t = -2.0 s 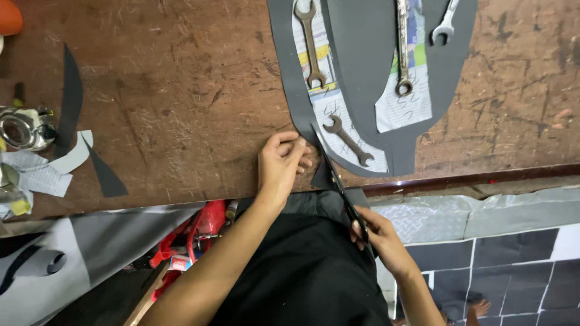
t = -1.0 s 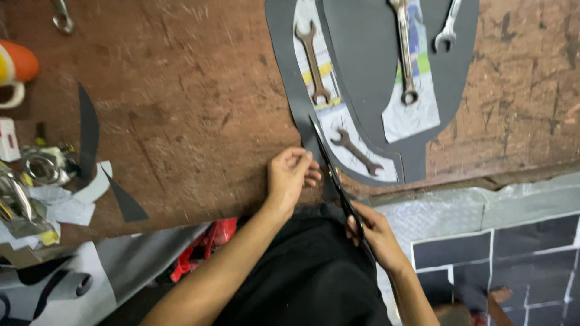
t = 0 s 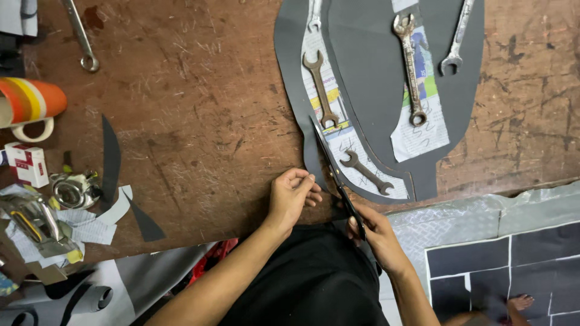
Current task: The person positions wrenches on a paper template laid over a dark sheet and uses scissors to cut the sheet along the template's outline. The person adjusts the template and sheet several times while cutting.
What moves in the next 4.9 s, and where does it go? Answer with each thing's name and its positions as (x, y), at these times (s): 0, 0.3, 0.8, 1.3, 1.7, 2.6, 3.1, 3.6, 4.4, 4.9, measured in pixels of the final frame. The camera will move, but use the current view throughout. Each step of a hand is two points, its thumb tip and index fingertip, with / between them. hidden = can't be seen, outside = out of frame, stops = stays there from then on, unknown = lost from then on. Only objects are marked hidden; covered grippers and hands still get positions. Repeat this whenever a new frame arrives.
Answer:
black scissors: (338, 179) (337, 174) (335, 167) (337, 163) (338, 162) (323, 147) (323, 129) (322, 114) (314, 106) (325, 89)
thin dark offcut strip: (311, 149) (310, 146) (305, 145) (304, 145) (304, 147) (289, 136) (294, 126) (297, 125) (276, 120) (275, 110)
left hand: (313, 176)/(315, 179) (312, 179)/(313, 182) (304, 183)/(306, 186) (300, 184)/(302, 188) (299, 186)/(301, 190) (278, 181)/(280, 185) (281, 177)/(281, 181) (281, 180)/(283, 184) (267, 186)/(269, 192) (269, 182)/(270, 187)
right hand: (350, 218)/(342, 203) (348, 217)/(341, 200) (346, 209)/(338, 197) (345, 202)/(335, 191) (345, 198)/(336, 184) (329, 184)/(319, 175) (323, 166)/(314, 156) (322, 152)/(308, 144) (322, 142)/(309, 140) (336, 127)/(325, 122)

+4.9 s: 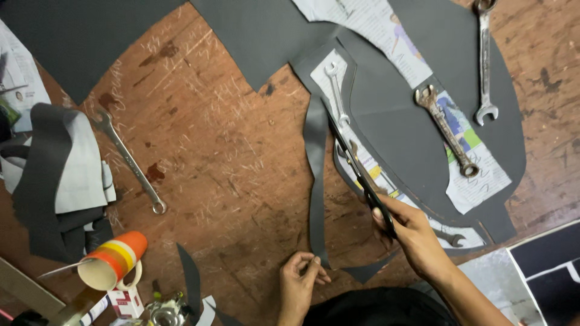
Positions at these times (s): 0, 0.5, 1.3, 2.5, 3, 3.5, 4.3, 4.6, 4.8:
black scissors: (360, 172) (363, 159) (350, 138) (366, 280) outside outside outside stops
thin dark offcut strip: (316, 181) (310, 180) (304, 174) (347, 290) stops
small silver wrench: (337, 93) (337, 93) (337, 93) (337, 93) (337, 93) (377, 114) (532, 41) outside outside
long silver combination wrench: (485, 60) (485, 60) (485, 60) (485, 60) (485, 60) (485, 60) (527, 74) (525, 92) (539, 64)
left hand: (318, 256)/(320, 260) (314, 252)/(316, 256) (310, 253)/(310, 255) (239, 294)/(235, 289) (385, 232)/(393, 216) (406, 155)/(387, 146) (481, 39)/(467, 37) (495, 122)/(477, 110) (538, 231)/(527, 213)
right hand: (376, 212)/(365, 202) (385, 191)/(374, 178) (364, 169)/(355, 155) (388, 271)/(376, 256) (549, 276)/(542, 260) outside outside outside outside

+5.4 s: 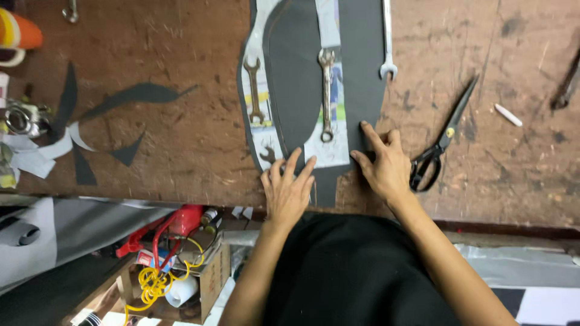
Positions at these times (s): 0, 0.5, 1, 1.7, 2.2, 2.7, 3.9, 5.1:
curved paper template: (258, 98) (258, 98) (258, 98) (220, 112) (204, 124) (142, 64) stops
curved dark sheet piece: (247, 103) (247, 103) (247, 103) (213, 119) (198, 130) (132, 70) stops
dark open-end wrench: (271, 158) (271, 158) (271, 158) (262, 176) (328, 132) (356, 101) (349, 92) (349, 92)
left hand: (311, 179)/(313, 159) (319, 192)/(306, 153) (244, 142)/(238, 124) (220, 121)/(210, 86) (200, 79)/(191, 51) (247, 14)/outside (257, 97)/(251, 64) (249, 135)/(251, 114)
right hand: (353, 155)/(364, 123) (354, 156)/(364, 121) (358, 156)/(360, 137) (282, 180)/(282, 169) (333, 148)/(336, 134) (337, 123)/(340, 107) (319, 141)/(321, 124) (283, 111)/(282, 89)

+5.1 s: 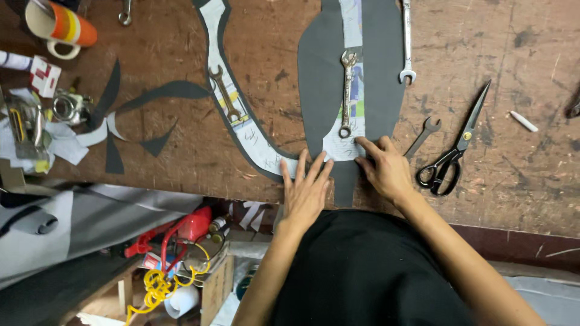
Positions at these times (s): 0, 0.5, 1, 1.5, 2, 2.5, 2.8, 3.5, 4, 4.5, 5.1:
curved paper template: (229, 100) (229, 100) (229, 100) (229, 100) (241, 139) (295, 112) (291, 56) (187, 1) (204, 18) outside outside
curved dark sheet piece: (224, 105) (224, 105) (224, 105) (224, 105) (240, 145) (310, 118) (301, 47) (153, 6) (176, 14) outside (167, 23)
brownish open-end wrench: (225, 93) (225, 93) (229, 99) (199, 89) hidden hidden hidden hidden (147, 66) stops
white chalk stick: (524, 120) (524, 120) (524, 120) (524, 120) (524, 120) (524, 120) (450, 117) (231, 105) (245, 115) (253, 108) (210, 63)
left hand: (323, 181)/(326, 161) (250, 169)/(244, 150) (226, 109)/(202, 90) (213, 102)/(204, 82) (251, 142)/(262, 138) (302, 72)/(288, 47) (289, 61)/(266, 21) outside outside (174, 14)/(174, 7) outside
right hand: (359, 161)/(359, 139) (343, 167)/(342, 146) (340, 163)/(338, 150) (342, 169)/(339, 156) (340, 179)/(337, 170) (499, 141)/(524, 130) (521, 119)/(533, 122) (206, 117)/(211, 116) (224, 109)/(231, 104) (230, 100)/(234, 96) (189, 60)/(193, 51)

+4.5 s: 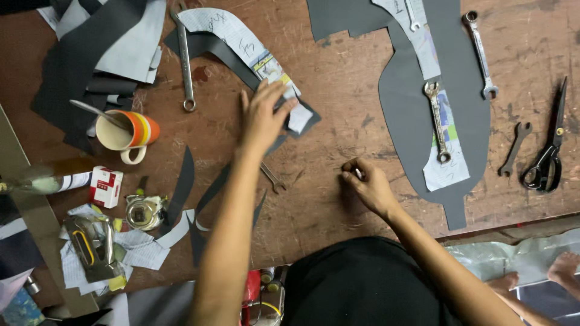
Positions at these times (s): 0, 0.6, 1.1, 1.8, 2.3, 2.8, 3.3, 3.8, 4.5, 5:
black scissors: (555, 140) (555, 140) (555, 140) (555, 140) (555, 140) (555, 140) (510, 117) (450, 218) (345, 218) (341, 215)
curved paper template: (266, 65) (241, 66) (305, 10) stops
curved dark sheet piece: (250, 76) (255, 96) (265, 93) (300, 99) (300, 99) (300, 99) (300, 99) (287, 93) (285, 84) (283, 85)
white chalk stick: (359, 173) (303, 130) (304, 142) (443, 170) (464, 125) (480, 92) (480, 92) (480, 92) hidden hidden
left hand: (293, 106)/(286, 95) (248, 78)/(246, 76) (216, 109)/(196, 88) (309, 145)/(312, 132) (307, 144)/(300, 132) (362, 147)/(357, 124) (306, 120)/(306, 110) (342, 135)/(341, 117) (347, 133)/(346, 108) (344, 133)/(343, 109)
right hand: (346, 175)/(346, 169) (299, 140)/(301, 130) (304, 148)/(309, 138) (444, 168)/(450, 164) (510, 89)/(523, 83) (507, 145)/(532, 133) (501, 150)/(528, 140) (456, 208)/(450, 208) (360, 247)/(345, 241) (351, 244)/(341, 236)

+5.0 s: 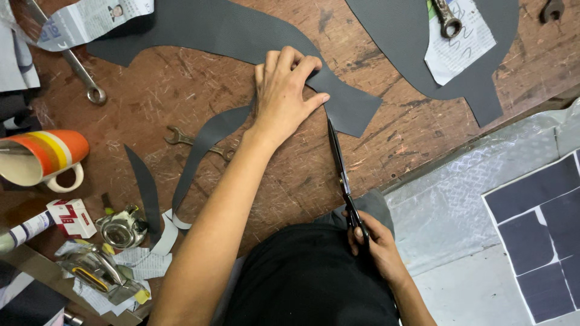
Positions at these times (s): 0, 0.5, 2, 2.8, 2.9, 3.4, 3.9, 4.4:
black scissors: (345, 185) (352, 183) (352, 171) (360, 179) (359, 179) (361, 173) stops
curved dark sheet piece: (246, 34) (244, 40) (255, 31) (260, 34) (259, 34) (257, 37) stops
left hand: (327, 101)/(319, 69) (330, 101)/(321, 70) (333, 94)/(331, 73) (334, 95)/(332, 74) (336, 96)/(333, 73) (339, 102)/(331, 72) (333, 98)/(328, 77) (333, 99)/(328, 77)
right hand: (353, 228)/(344, 215) (362, 230)/(351, 217) (363, 217)/(356, 201) (380, 224)/(362, 216) (381, 224)/(361, 216) (376, 214)/(356, 205) (372, 214)/(358, 203) (373, 211)/(362, 198)

